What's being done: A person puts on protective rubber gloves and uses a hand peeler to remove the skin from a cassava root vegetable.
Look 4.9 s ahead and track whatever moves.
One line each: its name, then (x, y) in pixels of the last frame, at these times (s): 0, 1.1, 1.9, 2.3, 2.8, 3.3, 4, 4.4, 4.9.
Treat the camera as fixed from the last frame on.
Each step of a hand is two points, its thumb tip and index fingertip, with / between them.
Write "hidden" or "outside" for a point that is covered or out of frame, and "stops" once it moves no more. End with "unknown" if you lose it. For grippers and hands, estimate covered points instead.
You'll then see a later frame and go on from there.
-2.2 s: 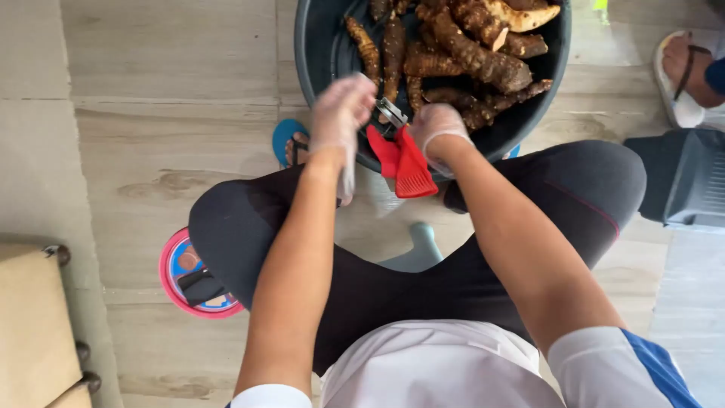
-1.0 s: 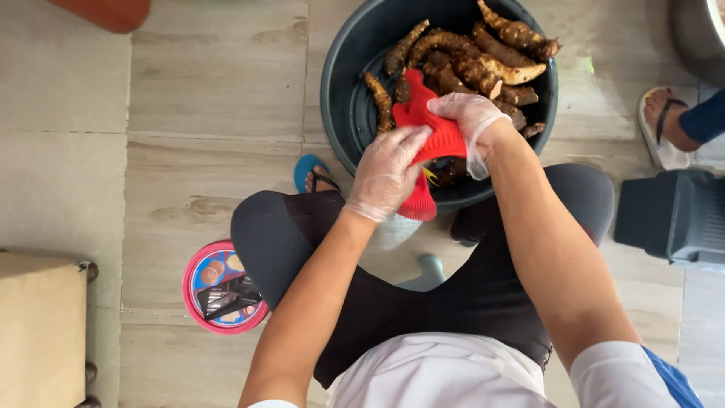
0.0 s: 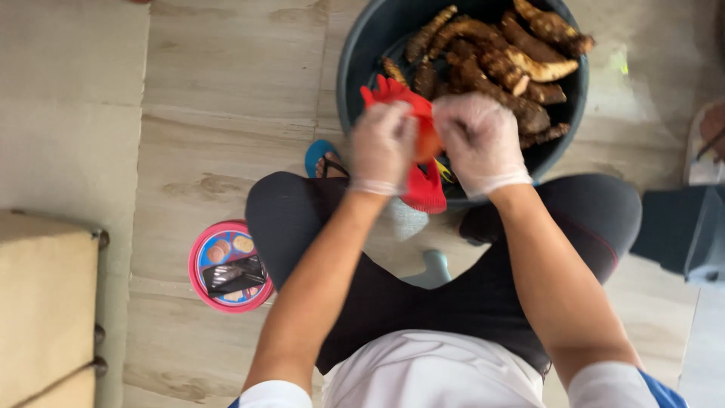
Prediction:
left hand: (415, 118)/(411, 108) (440, 199)/(446, 189) (381, 144)/(373, 139) (323, 64)/(326, 52) (383, 70)/(372, 65) (398, 135)/(383, 123) (385, 107)/(374, 100) (361, 100)/(358, 98) (371, 69)/(386, 77)
right hand: (436, 122)/(429, 121) (444, 182)/(442, 179) (391, 207)/(389, 213) (386, 214)/(387, 223) (375, 214)/(386, 202) (350, 236)/(344, 224) (382, 204)/(382, 190) (360, 253)/(342, 243) (428, 195)/(448, 193)

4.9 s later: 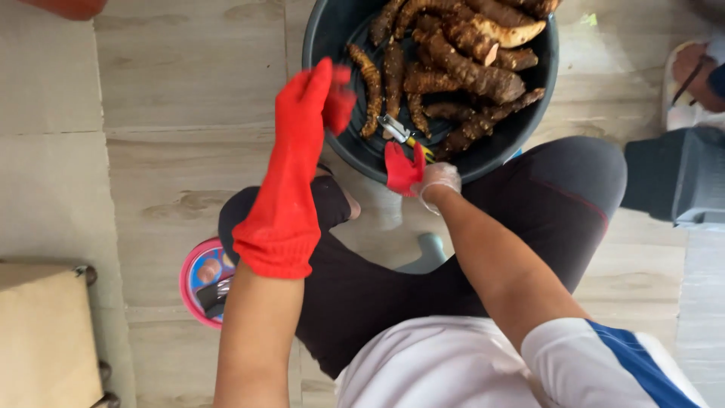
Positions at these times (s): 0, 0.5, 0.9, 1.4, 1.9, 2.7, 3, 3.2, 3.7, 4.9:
left hand: (332, 64)/(349, 69) (399, 151)/(388, 127) (391, 156)/(371, 124) (352, 68)/(324, 44) (441, 131)/(428, 139) (421, 133)/(411, 133) (430, 132)/(433, 117) (437, 135)/(437, 120) (445, 139)/(443, 126) (482, 188)/(483, 185)
right hand: (412, 182)/(432, 177) (408, 179)/(423, 171) (392, 165)/(396, 159) (411, 139)/(417, 128) (407, 109)/(413, 98) (421, 126)/(420, 133) (443, 112)/(446, 122) (451, 97)/(450, 106) (470, 78)/(454, 78) (467, 5)/(465, 16)

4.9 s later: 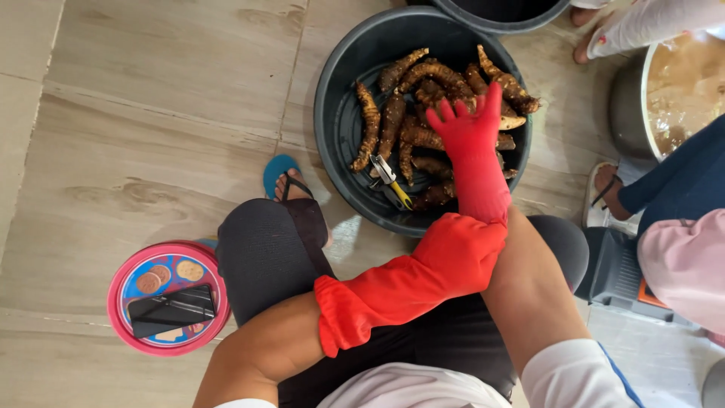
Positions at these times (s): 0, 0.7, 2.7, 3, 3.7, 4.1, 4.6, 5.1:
dark plastic basin of cassava: (423, 120) (423, 120) (423, 120) (423, 120) (427, 123) (428, 125) (421, 128) (390, 128)
left hand: (495, 242)/(494, 241) (460, 213)/(453, 213) (465, 231)/(460, 229) (480, 264)/(471, 261) (382, 114)/(386, 82) (370, 134)/(365, 104) (385, 120)/(377, 90) (350, 138)/(343, 112)
right hand: (496, 86)/(480, 91) (575, 103)/(546, 71) (582, 73)/(537, 50) (484, 110)/(482, 109) (362, 233)/(363, 200) (375, 230)/(360, 199) (343, 211)/(361, 195) (340, 240)/(340, 219)

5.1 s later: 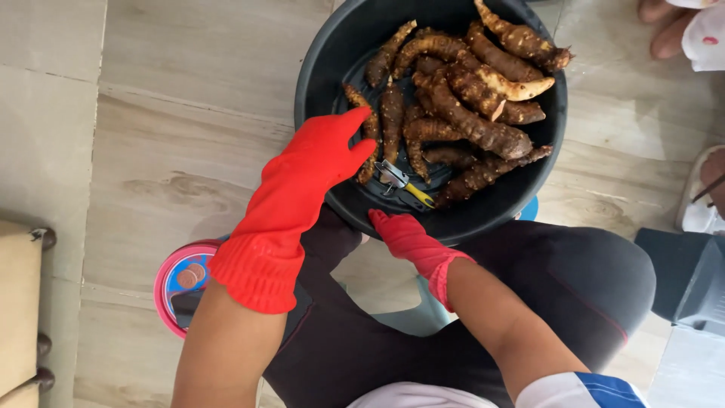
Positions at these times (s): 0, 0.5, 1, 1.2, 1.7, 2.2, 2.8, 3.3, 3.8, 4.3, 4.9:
left hand: (371, 141)/(365, 109) (367, 135)/(360, 100) (359, 139)/(355, 108) (362, 140)/(360, 107) (371, 141)/(368, 107) (377, 141)/(371, 108) (384, 142)/(377, 110) (388, 144)/(379, 113) (391, 145)/(383, 113) stops
right hand: (372, 235)/(372, 212) (373, 214)/(363, 185) (424, 179)/(415, 138) (419, 190)/(409, 151) (414, 185)/(402, 144) (414, 184)/(400, 140) (412, 186)/(399, 140) stops

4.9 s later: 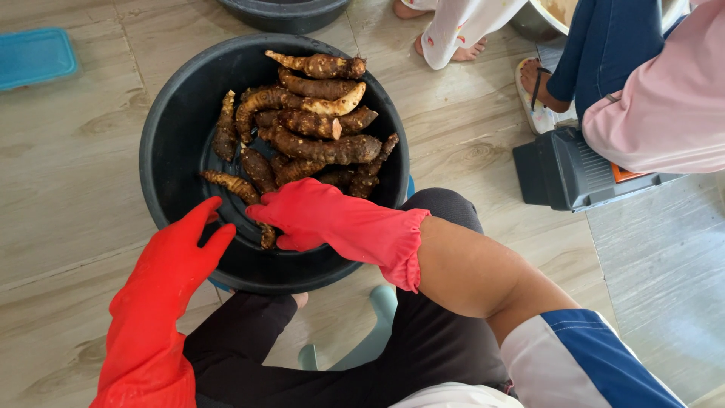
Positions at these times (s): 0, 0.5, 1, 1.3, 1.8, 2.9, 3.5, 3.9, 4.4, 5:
metal peeler with yellow handle: (270, 244) (270, 244) (270, 244) (270, 244) (270, 244) hidden (315, 129) (310, 93) (293, 134) (278, 119)
large long brown cassava root: (324, 150) (324, 150) (324, 150) (324, 150) (324, 150) (324, 150) (324, 150) (324, 150) (307, 174) (272, 187)
thin curved ridged cassava root: (246, 190) (246, 190) (246, 190) (246, 190) (246, 190) (246, 190) (255, 206) (228, 181) (249, 200) (245, 206)
stubby cassava root with cut end: (313, 124) (313, 124) (313, 124) (313, 124) (313, 124) (313, 124) (313, 124) (313, 124) (301, 140) (242, 191)
left hand: (228, 226)/(214, 199) (229, 226)/(215, 199) (248, 225)/(189, 172) (247, 214)/(183, 173) (233, 223)/(210, 195) (258, 242)/(239, 228) (304, 239)/(299, 243) (253, 245)/(245, 241) (288, 234)/(282, 235) (266, 211)/(252, 207)
right hand: (281, 244)/(247, 210) (282, 243)/(250, 209) (283, 238)/(246, 202) (273, 215)/(236, 139) (299, 216)/(268, 176) (310, 219)/(317, 214) (346, 151)/(329, 126) (334, 105)/(336, 99) (318, 146)/(317, 129) (332, 122)/(319, 100)

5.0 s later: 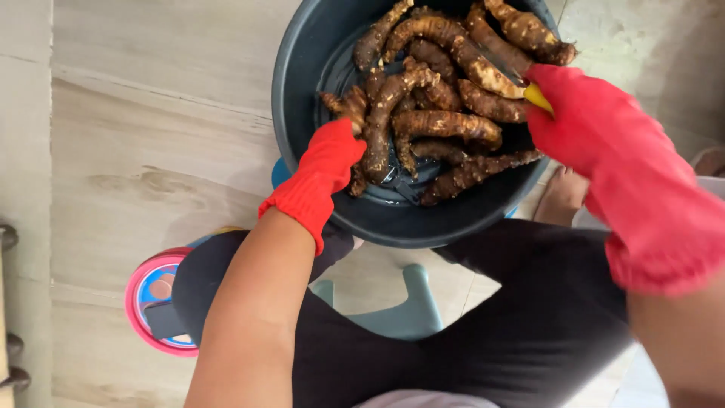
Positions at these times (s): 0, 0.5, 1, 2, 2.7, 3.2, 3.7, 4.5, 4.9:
metal peeler with yellow handle: (519, 84) (487, 90) (470, 96) (538, 73) (425, 117) (469, 47) (418, 71) (423, 70) (425, 67)
large long brown cassava root: (379, 122) (375, 121) (376, 115) (388, 75) (394, 126) (365, 121) (372, 126) stops
stubby cassava root with cut end: (352, 110) (339, 99) stops
left hand: (362, 143)/(348, 130) (384, 176)/(356, 160) (386, 162)/(363, 158) (410, 132)/(386, 82) (427, 155)/(405, 134) (396, 135)/(368, 121) (395, 147)/(374, 133) (395, 145)/(367, 124) (400, 146)/(366, 125)
right hand: (534, 110)/(524, 74) (501, 128)/(499, 103) (482, 131)/(490, 134) (488, 75)/(508, 63) (407, 135)/(417, 135) (470, 72)/(475, 68) (424, 105)/(437, 87) stops

